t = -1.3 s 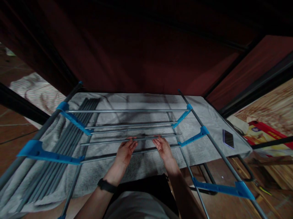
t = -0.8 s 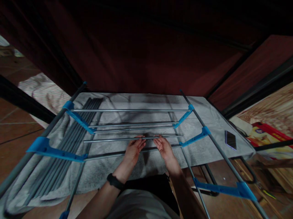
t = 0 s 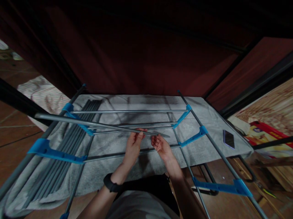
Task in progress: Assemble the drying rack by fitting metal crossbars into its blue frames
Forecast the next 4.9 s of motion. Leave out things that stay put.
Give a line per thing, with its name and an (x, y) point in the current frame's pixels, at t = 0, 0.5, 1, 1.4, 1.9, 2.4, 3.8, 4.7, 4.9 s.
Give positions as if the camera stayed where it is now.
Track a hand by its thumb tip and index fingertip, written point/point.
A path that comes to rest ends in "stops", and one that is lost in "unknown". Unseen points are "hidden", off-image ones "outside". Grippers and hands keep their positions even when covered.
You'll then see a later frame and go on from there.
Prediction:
gray metal crossbar: (128, 130) (130, 119) (137, 110) (144, 125) (135, 133) (131, 141) (141, 141) (139, 140) (139, 139)
left hand: (144, 132)/(144, 131) (137, 123)/(138, 116) (138, 118)/(140, 109) (142, 129)/(146, 122) (138, 137)/(144, 132) (132, 143)/(139, 138) (116, 147)/(120, 145) (113, 146)/(114, 142) (113, 143)/(112, 140)
right hand: (158, 134)/(156, 137) (155, 139)/(155, 139) (155, 140)/(156, 138) (156, 139)/(158, 136) (160, 136)/(160, 133) (164, 135)/(164, 134) (172, 135)/(173, 136) (171, 138)/(172, 137) (170, 138)/(171, 137)

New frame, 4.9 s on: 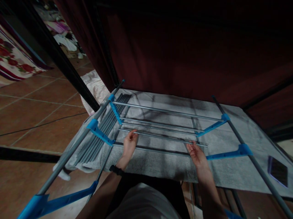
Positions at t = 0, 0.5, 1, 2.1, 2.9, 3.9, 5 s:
left hand: (137, 135)/(137, 132) (132, 131)/(127, 133) (130, 130)/(127, 134) (126, 132)/(129, 130) (129, 132)/(128, 130) (131, 132)/(129, 132) (138, 133)/(137, 133)

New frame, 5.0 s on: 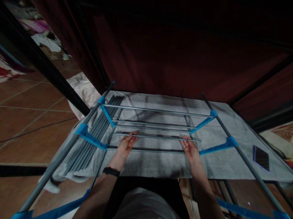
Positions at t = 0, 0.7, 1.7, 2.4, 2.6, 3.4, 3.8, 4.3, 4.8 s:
left hand: (133, 135)/(132, 135) (136, 136)/(135, 136) (137, 137)/(137, 135) (137, 137)/(136, 136) (136, 137)/(135, 136) (136, 136)/(136, 135) (136, 136)/(135, 137) (140, 136)/(139, 135) (146, 138)/(145, 136)
right hand: (188, 141)/(190, 140) (188, 141)/(189, 140) (178, 139)/(180, 140) (179, 139)/(181, 142) (180, 139)/(182, 142) (183, 138)/(184, 139) (184, 138)/(184, 139) (182, 139)/(184, 139) (181, 140)/(182, 139)

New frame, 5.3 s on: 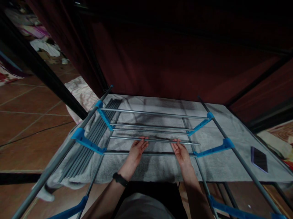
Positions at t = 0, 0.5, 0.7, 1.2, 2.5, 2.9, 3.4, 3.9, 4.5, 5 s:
gray metal crossbar: (153, 141) (150, 141) (150, 141) (146, 139) (153, 119) (157, 133) (148, 141) (150, 143) (152, 143) (157, 143)
left hand: (145, 139)/(143, 139) (150, 148)/(150, 145) (153, 149)/(153, 144) (158, 148)/(157, 137) (151, 126)/(153, 117) (154, 137)/(159, 131) (151, 144)/(153, 140) (146, 145)/(149, 142) (136, 144)/(138, 142) (136, 146)/(141, 144)
right hand: (177, 142)/(179, 142) (174, 142)/(175, 142) (175, 141)/(176, 142) (173, 139)/(174, 139) (166, 144)/(167, 142) (169, 143)/(170, 141) (175, 143)/(176, 141) (179, 142)/(180, 144) (184, 143)/(185, 143) (187, 144)/(187, 144)

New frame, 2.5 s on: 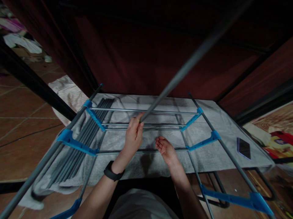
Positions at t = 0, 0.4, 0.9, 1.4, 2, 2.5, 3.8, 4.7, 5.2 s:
gray metal crossbar: (144, 117) (150, 131) (142, 139) (144, 141) (146, 141) (151, 141) (149, 140) stops
left hand: (142, 124)/(144, 115) (147, 135)/(151, 128) (145, 142)/(147, 138) (140, 143)/(143, 140) (130, 143)/(132, 141) (130, 145)/(135, 143) (130, 145)/(136, 142) (129, 142)/(132, 141) (128, 143)/(130, 141)
right hand: (160, 141)/(161, 139) (162, 140)/(163, 138) (168, 140)/(169, 137) (172, 139)/(173, 140) (177, 139)/(178, 139) (180, 140)/(180, 139) unknown

